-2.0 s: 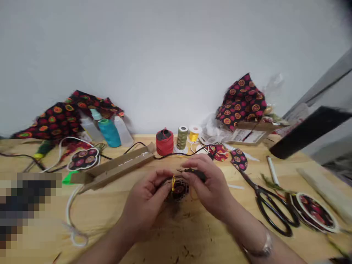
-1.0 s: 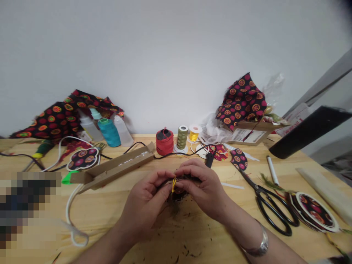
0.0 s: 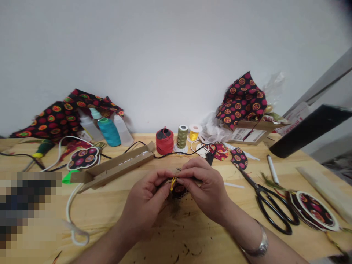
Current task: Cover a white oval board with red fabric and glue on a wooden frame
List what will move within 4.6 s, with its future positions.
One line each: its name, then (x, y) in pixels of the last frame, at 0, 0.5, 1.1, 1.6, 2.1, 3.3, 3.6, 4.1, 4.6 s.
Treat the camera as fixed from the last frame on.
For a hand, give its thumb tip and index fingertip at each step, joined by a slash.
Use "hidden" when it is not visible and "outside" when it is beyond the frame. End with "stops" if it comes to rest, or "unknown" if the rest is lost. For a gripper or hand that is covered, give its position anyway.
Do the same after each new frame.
octagonal wooden ornament with tassel: (178, 190) (177, 191) (175, 190) (175, 192) (176, 194) (176, 195) (175, 198) (180, 205) (177, 207)
left hand: (174, 182)/(175, 177) (174, 182)/(175, 178) (174, 179)/(175, 176) (175, 181)/(178, 176) (177, 184)/(181, 171) (176, 187)/(181, 180) (176, 186)/(182, 181) (179, 186)/(180, 173) (177, 184)/(174, 164)
right hand: (180, 178)/(175, 178) (181, 178)/(177, 182) (184, 180)/(170, 175) (179, 187)/(173, 188) (180, 182)/(179, 183) (177, 182)/(178, 182) (177, 186)/(175, 182) (190, 162)/(190, 164) (215, 144)/(218, 135)

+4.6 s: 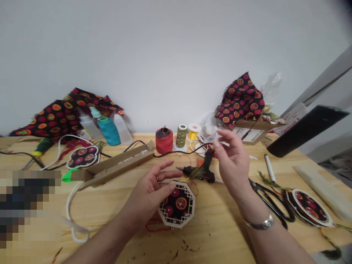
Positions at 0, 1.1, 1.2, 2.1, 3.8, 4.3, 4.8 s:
octagonal wooden ornament with tassel: (177, 205) (177, 160) (175, 163) (176, 177) (313, 204) (321, 203) (321, 203)
left hand: (177, 182)/(173, 163) (156, 166)/(170, 173) (157, 166)/(172, 172) (171, 175)/(176, 175) (174, 180)/(177, 182) (173, 178)/(176, 179) (173, 177)/(175, 179)
right hand: (214, 143)/(217, 134) (196, 181)/(182, 175) (196, 185)/(180, 180) (195, 173)/(193, 174) (325, 204)/(336, 217) (238, 155)/(242, 156) (239, 151)/(245, 150)

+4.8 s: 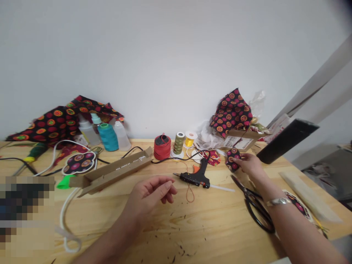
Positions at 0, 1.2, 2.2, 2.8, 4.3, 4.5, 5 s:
fan-shaped black patterned fabric piece: (233, 159) (247, 163) stops
black hot glue gun: (197, 176) (185, 177) stops
oval red patterned fabric: (212, 157) (212, 157) (212, 157) (210, 156) (173, 219) (173, 218) (173, 216)
small red patterned fabric piece: hidden hidden hidden hidden (211, 157) (211, 156) (230, 154)
bunch of thin wooden cutout frames: (194, 153) (194, 153) (202, 146) stops
left hand: (172, 182)/(174, 184) (172, 181)/(174, 182) (171, 180)/(174, 181) (171, 180)/(174, 182) (176, 201)/(180, 206) (177, 200)/(180, 204) (171, 200)/(177, 202)
right hand: (232, 158)/(237, 157) (193, 179)/(193, 167) (208, 145)/(207, 144) (213, 156)/(212, 159) (214, 162)/(214, 163) (216, 160)/(215, 161) (214, 161)/(212, 162)

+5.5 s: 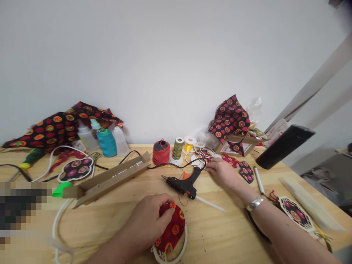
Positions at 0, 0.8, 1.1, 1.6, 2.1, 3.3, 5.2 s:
oval red patterned fabric: (172, 227) (173, 228) (173, 226) (173, 227) (174, 230) (175, 228) (162, 212)
oval wooden frame: (175, 253) (176, 252) (176, 250) (176, 251) (176, 260) (179, 258) hidden
white oval board: (197, 161) (197, 161) (197, 161) (215, 171) (217, 173) (235, 175) (188, 238)
bunch of thin wooden cutout frames: (202, 154) (202, 154) (199, 155) (201, 159) (212, 162) stops
left hand: (171, 209)/(175, 210) (172, 208)/(176, 210) (172, 208)/(176, 210) (172, 208)/(177, 209) (174, 212)/(179, 216) (171, 255)/(168, 212) (157, 221)/(165, 205)
right hand: (207, 167)/(205, 169) (210, 165)/(205, 165) (203, 154)/(191, 153) (214, 159)/(205, 161) (218, 179)/(223, 178) (241, 171)/(242, 180) (173, 145)/(167, 129)

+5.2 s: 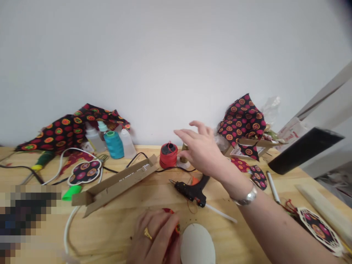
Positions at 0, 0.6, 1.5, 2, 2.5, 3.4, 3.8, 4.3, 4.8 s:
black hot glue gun: (194, 191) (194, 191) (194, 191) (194, 191) (194, 191) (192, 193) (195, 191) (200, 185) (212, 191)
oval red patterned fabric: (172, 224) (171, 223) (172, 225) (171, 227) (169, 232) (171, 235) (169, 235) (166, 234) (164, 233)
oval wooden frame: hidden (175, 249) (175, 249) (175, 249) (175, 249) (175, 261) (170, 263) outside outside
large red thread spool: (169, 155) (165, 148) stops
olive green thread spool: (184, 156) (184, 156) (184, 145) (186, 143) stops
loose thin brown thread: (193, 208) (193, 208) (193, 208) (193, 208) (193, 208) (193, 208) (189, 207) (192, 196) (183, 178)
left hand: (167, 233)/(176, 217) (164, 229)/(173, 215) (164, 230)/(171, 214) (166, 231)/(173, 213) (164, 230)/(170, 212) (173, 227)/(178, 216) (190, 215)/(188, 219) (188, 194)/(183, 183) (171, 170)/(171, 175)
right hand: (183, 149)/(176, 133) (169, 146)/(162, 139) (185, 143)/(181, 135) (190, 159)/(190, 160) (206, 146)/(205, 147) (204, 191)/(193, 186) (207, 187)/(197, 184) (215, 184)/(201, 181) (220, 186)/(209, 183)

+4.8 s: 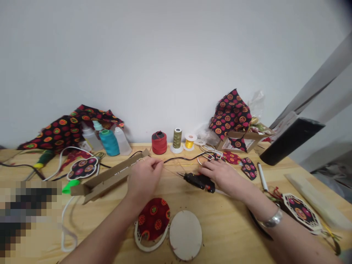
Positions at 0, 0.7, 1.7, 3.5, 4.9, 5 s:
oval wooden frame: (151, 242) (151, 242) (151, 242) (151, 242) (151, 242) (164, 237)
loose thin brown thread: (174, 171) (169, 180) (172, 163) (169, 148) hidden hidden
left hand: (161, 162)/(161, 168) (153, 164)/(152, 169) (153, 159)/(155, 162) (168, 133)/(168, 133) (150, 200)/(150, 180) (157, 227)/(154, 194)
right hand: (207, 176)/(198, 174) (207, 174)/(193, 176) (204, 172)/(194, 174) (173, 153)/(166, 151) (191, 248)/(187, 212) outside/(185, 213)

